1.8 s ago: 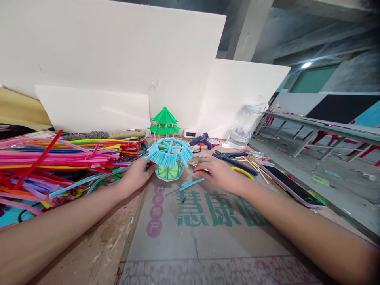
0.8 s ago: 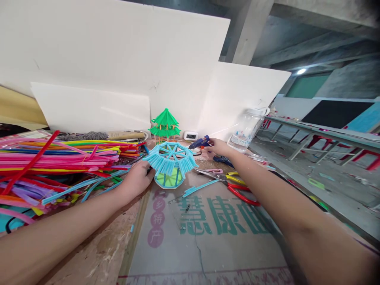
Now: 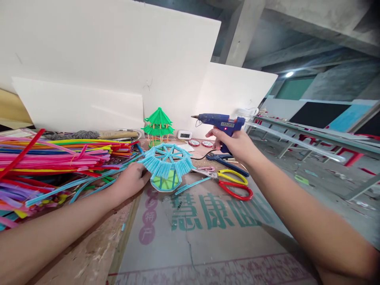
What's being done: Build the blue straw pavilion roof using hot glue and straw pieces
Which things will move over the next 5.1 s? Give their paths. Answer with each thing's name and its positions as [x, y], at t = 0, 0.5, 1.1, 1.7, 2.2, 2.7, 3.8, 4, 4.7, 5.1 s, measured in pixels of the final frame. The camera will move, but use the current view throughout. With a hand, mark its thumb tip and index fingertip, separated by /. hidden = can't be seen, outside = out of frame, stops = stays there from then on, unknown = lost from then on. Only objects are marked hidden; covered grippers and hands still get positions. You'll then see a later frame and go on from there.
dark blue hot glue gun: [221, 125] [217, 124] [213, 155] [210, 157] [208, 158] [209, 155] [210, 154] [209, 159] [207, 157] [208, 155]
right hand: [211, 129]/[207, 135] [209, 131]/[203, 141] [206, 171]/[199, 158] [202, 172]/[198, 160] [201, 173]/[197, 161] [200, 170]/[196, 157] [204, 170]/[196, 155] [203, 174]/[194, 159] [201, 172]/[199, 160] [201, 170]/[197, 157]

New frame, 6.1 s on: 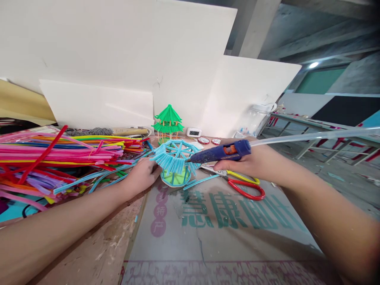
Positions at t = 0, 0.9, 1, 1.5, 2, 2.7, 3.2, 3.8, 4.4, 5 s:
dark blue hot glue gun: [222, 153] [222, 151] [221, 152] [231, 127] [203, 140] [205, 142] stops
short blue straw piece: [189, 184] [189, 184] [189, 184] [189, 184] [189, 184] [189, 184] [190, 184] [195, 171] [196, 164] [196, 166]
right hand: [214, 167]/[210, 154] [214, 165]/[212, 154] [214, 167]/[209, 154] [220, 134]/[220, 138] [202, 144]/[206, 146] [201, 171]/[198, 172] [196, 181]/[192, 184] [193, 178]/[191, 182] [195, 170]/[191, 178] [191, 171]/[188, 182]

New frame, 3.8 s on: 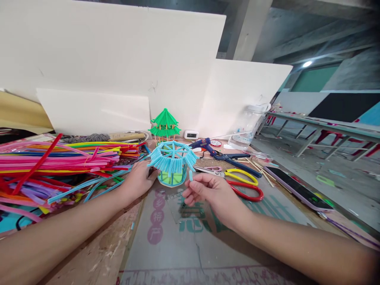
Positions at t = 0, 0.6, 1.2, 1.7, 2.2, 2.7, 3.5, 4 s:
left hand: [159, 170]/[162, 169] [159, 172]/[159, 174] [159, 171]/[160, 173] [159, 172]/[161, 173] [159, 172]/[159, 174] [160, 173]/[162, 171] [157, 170]/[159, 169] [172, 195]/[167, 199]
right hand: [188, 181]/[187, 186] [190, 174]/[187, 181] [186, 175]/[184, 185] [185, 174]/[183, 185] [173, 200]/[182, 207] [191, 178]/[188, 160] [223, 140]/[224, 145] [223, 166]/[219, 166]

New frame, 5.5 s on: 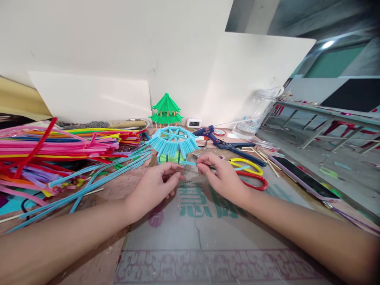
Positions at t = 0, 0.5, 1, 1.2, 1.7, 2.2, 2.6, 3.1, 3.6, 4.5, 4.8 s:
long blue straw: [193, 164] [190, 170] [206, 173] stops
left hand: [181, 175]/[184, 172] [183, 169]/[182, 177] [186, 176]/[187, 175] [186, 176]/[186, 176] [185, 175]/[185, 177] [185, 175]/[186, 178] [185, 176]/[185, 178] [184, 169]/[183, 179] stops
right hand: [200, 165]/[198, 166] [196, 172]/[191, 171] [192, 171]/[191, 173] [192, 170]/[191, 174] [191, 169]/[191, 174] [190, 170]/[191, 175] [190, 170]/[191, 175] [191, 171]/[190, 177] [194, 176]/[192, 175] stops

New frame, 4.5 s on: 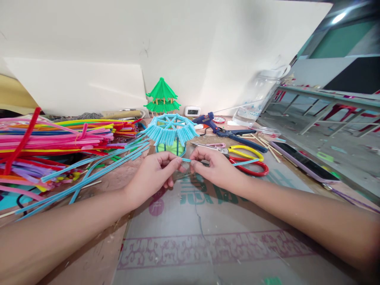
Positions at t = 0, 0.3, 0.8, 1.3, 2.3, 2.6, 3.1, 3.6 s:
red and yellow scissors: [240, 158] [240, 158] [240, 158] [240, 158] [240, 158] [240, 158] [236, 155] [266, 130]
long blue straw: [206, 164] [206, 164] [206, 163] [206, 163] [227, 157] [358, 71] hidden [181, 21]
left hand: [183, 159]/[182, 169] [183, 160]/[182, 169] [189, 167]/[191, 159] [188, 167]/[192, 163] [183, 151]/[181, 159] [167, 115]/[167, 124] [152, 95]/[152, 114] [142, 84]/[144, 107]
right hand: [193, 165]/[192, 165] [193, 165]/[192, 165] [195, 165]/[193, 166] [193, 164]/[193, 166] [221, 125]/[216, 127] unknown

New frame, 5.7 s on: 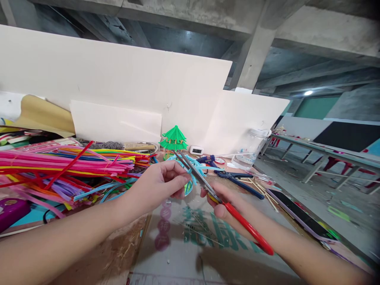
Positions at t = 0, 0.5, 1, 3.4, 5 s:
red and yellow scissors: [218, 199] [235, 176] [230, 190] stops
long blue straw: [194, 164] [225, 226] stops
short blue straw snippet: hidden [197, 200] [190, 205] hidden hidden
left hand: [190, 177]/[186, 182] [193, 197]/[192, 202] [186, 201]/[186, 204] unknown
right hand: [211, 211]/[202, 200] [223, 175]/[225, 172] [223, 183]/[220, 179] [293, 217]/[287, 229] [280, 224]/[274, 187]

